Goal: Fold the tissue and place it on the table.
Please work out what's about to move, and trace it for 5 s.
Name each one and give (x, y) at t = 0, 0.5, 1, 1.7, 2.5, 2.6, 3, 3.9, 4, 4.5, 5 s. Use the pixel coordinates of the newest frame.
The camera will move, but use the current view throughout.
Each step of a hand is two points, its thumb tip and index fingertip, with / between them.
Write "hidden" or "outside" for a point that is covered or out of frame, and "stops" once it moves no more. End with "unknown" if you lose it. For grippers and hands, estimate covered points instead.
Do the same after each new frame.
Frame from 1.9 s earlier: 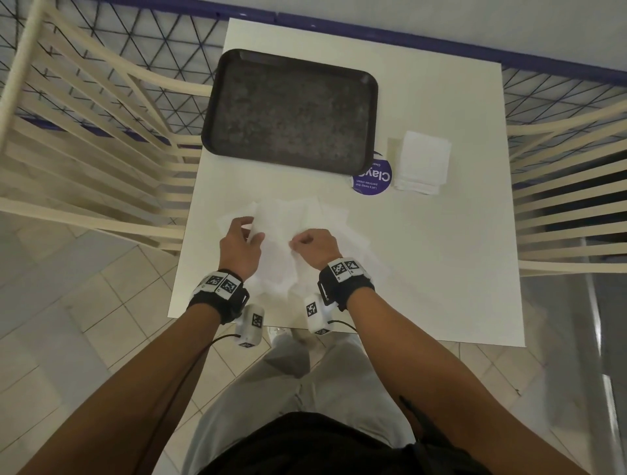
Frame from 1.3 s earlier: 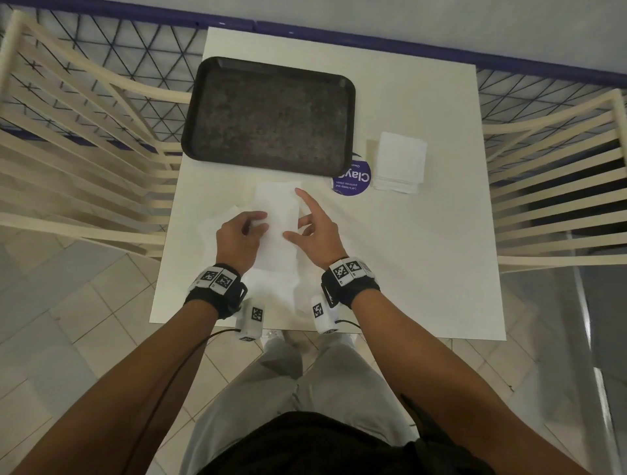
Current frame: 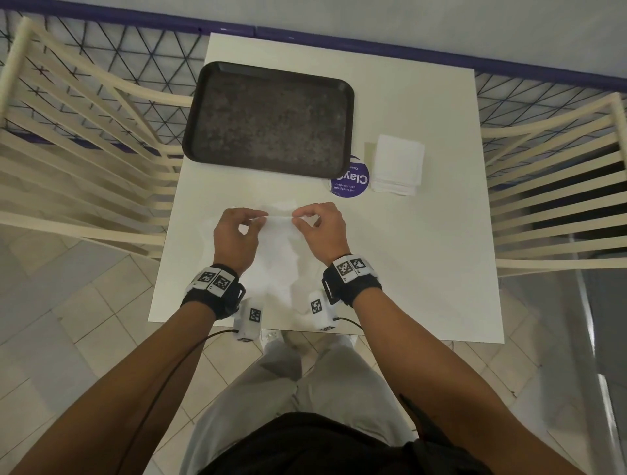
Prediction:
white paper tissue: (279, 240) (277, 240) (277, 241) (283, 238) (364, 179) (380, 165) (397, 159) stops
left hand: (261, 218)/(265, 216) (267, 216)/(270, 216) (264, 219)/(267, 222) (257, 214)/(260, 215) (290, 226)/(297, 229) (292, 232)/(300, 234) (293, 235)/(302, 236) (248, 253)/(246, 242) (243, 260)/(237, 245) (239, 262)/(241, 261) (249, 248)/(251, 246)
right hand: (295, 217)/(295, 214) (280, 213)/(281, 215) (278, 218)/(281, 223) (295, 214)/(294, 216) (388, 177)/(387, 176) (403, 164)/(403, 164) (417, 155)/(418, 154) (321, 222)/(313, 218) (304, 230)/(296, 226) (280, 250)/(277, 242) (264, 232)/(275, 251)

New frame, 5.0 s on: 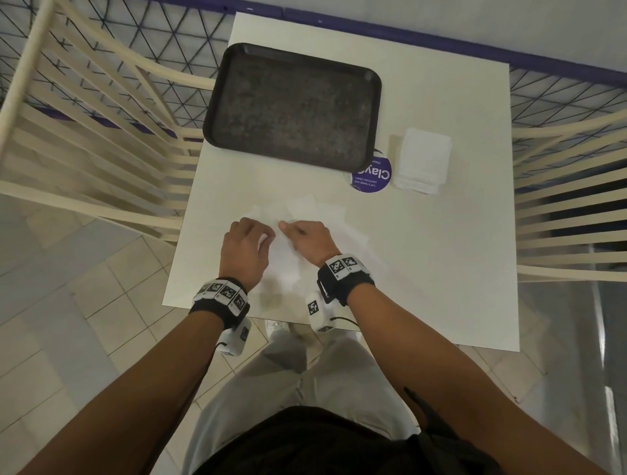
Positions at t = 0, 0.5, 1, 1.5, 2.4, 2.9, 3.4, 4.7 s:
white paper tissue: (278, 250) (293, 236) (306, 241) (301, 237) (301, 236) (305, 234) (316, 221) (429, 150)
left hand: (267, 238)/(268, 236) (266, 214)/(261, 212) (288, 218)/(284, 205) (282, 216)/(284, 213) (279, 213)/(286, 215) (279, 210)/(285, 210) (288, 204)/(290, 204) (287, 231)/(297, 230)
right hand: (283, 224)/(293, 243) (315, 217)/(317, 221) (322, 215)/(334, 194) (318, 218)/(317, 215) (317, 212)/(320, 217) (317, 208)/(319, 207) (339, 215)/(341, 215) (431, 172)/(433, 160)

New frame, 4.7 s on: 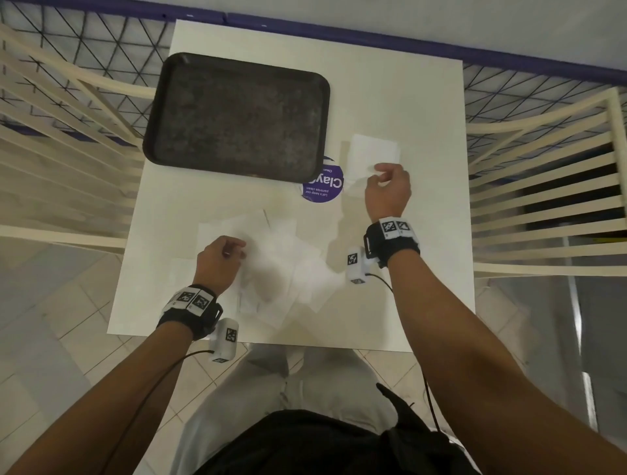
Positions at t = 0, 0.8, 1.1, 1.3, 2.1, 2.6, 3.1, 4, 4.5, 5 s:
white paper tissue: hidden (233, 267) (232, 268) (239, 250) (253, 257) (247, 260) (244, 263) (246, 252) (307, 199) (378, 157)
left hand: (234, 249)/(244, 247) (202, 273)/(211, 267) (202, 265)/(206, 261) (207, 252)/(204, 247) (229, 244)/(232, 231) (223, 243)/(229, 242) (227, 242)/(231, 245) (212, 235)/(218, 234) (244, 232)/(251, 234) (246, 250)/(255, 253)
right hand: (377, 181)/(377, 168) (248, 257)/(251, 249) (249, 252)/(251, 252) (257, 240)/(261, 236) (261, 243)/(263, 224) (257, 239)/(258, 236) (236, 242)/(242, 245) (256, 244)/(263, 242) (327, 200)/(328, 202) (397, 155)/(398, 156)

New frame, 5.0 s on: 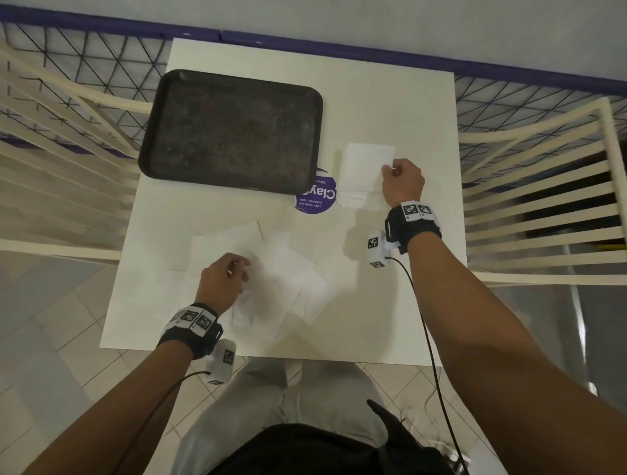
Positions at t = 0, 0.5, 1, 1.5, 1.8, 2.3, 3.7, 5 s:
white paper tissue: hidden hidden (241, 280) (242, 279) (248, 274) (250, 267) (241, 276) (244, 275)
left hand: (238, 263)/(247, 265) (224, 264)/(235, 266) (210, 276)/(216, 268) (220, 275)/(219, 268) (225, 262)/(220, 256) (224, 260)/(222, 253) (209, 258)/(219, 256) (217, 256)/(219, 256)
right hand: (387, 167)/(389, 167) (366, 193)/(361, 182) (270, 261)/(270, 253) (260, 267)/(265, 276) (260, 254)/(267, 256) (261, 248)/(267, 245) (260, 246)/(256, 249) (258, 247)/(257, 246)

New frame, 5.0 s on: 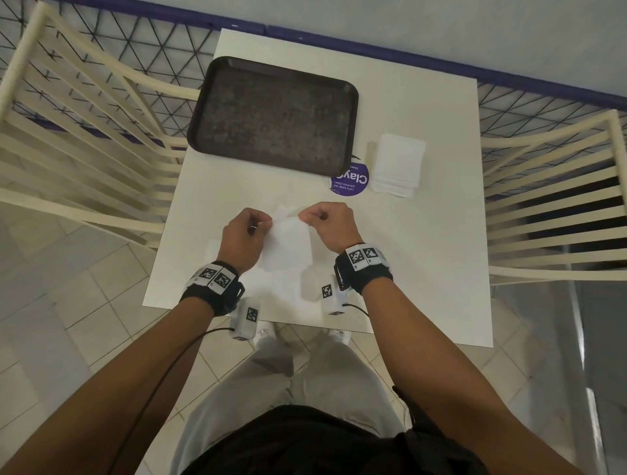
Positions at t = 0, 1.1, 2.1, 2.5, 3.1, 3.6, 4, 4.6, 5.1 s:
white paper tissue: (287, 243) (358, 176) (398, 158) stops
white paper tissue: hidden hidden hidden hidden (250, 256) (253, 256) (255, 255) (260, 228) (270, 228)
left hand: (266, 222)/(267, 222) (283, 226)/(289, 227) (278, 238)/(284, 239) (258, 239)/(262, 237) (226, 258)/(224, 245) (241, 246)/(231, 249) (239, 244)/(235, 246) (239, 217)/(234, 217) (251, 213)/(240, 203)
right hand: (304, 216)/(302, 216) (381, 172)/(381, 173) (424, 156)/(425, 151) (352, 187)/(351, 186) (264, 254)/(265, 246) (274, 256)/(271, 248) (281, 253)/(273, 246) (282, 223)/(284, 223) (289, 220)/(293, 214)

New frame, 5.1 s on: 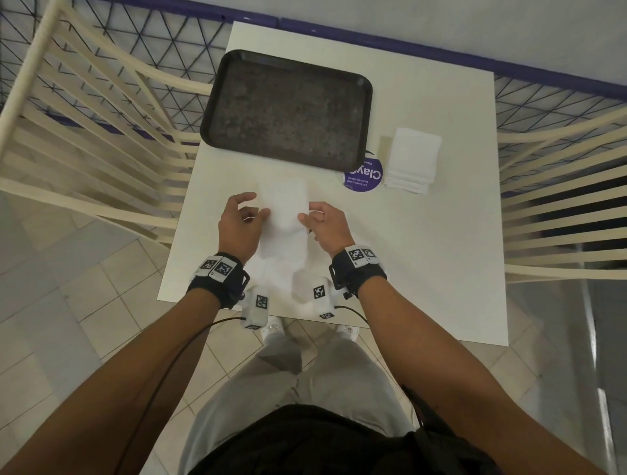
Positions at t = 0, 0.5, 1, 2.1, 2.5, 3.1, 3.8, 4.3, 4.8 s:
white paper tissue: (284, 223) (299, 231) (298, 235) (296, 239) (292, 240) (297, 237) (313, 219) (404, 152) (417, 151)
left hand: (266, 208)/(255, 198) (280, 220)/(275, 217) (280, 222)/(276, 221) (277, 218)/(277, 211) (281, 217)/(286, 217) (272, 210)/(276, 211) (283, 200)/(285, 199) (295, 238)/(299, 241) (290, 242)/(295, 245)
right hand: (303, 215)/(307, 210) (315, 213)/(320, 210) (316, 218)/(318, 216) (304, 214)/(306, 207) (289, 217)/(292, 219) (314, 210)/(313, 210) (334, 207)/(334, 206) (426, 148)/(426, 149) (433, 148)/(440, 142)

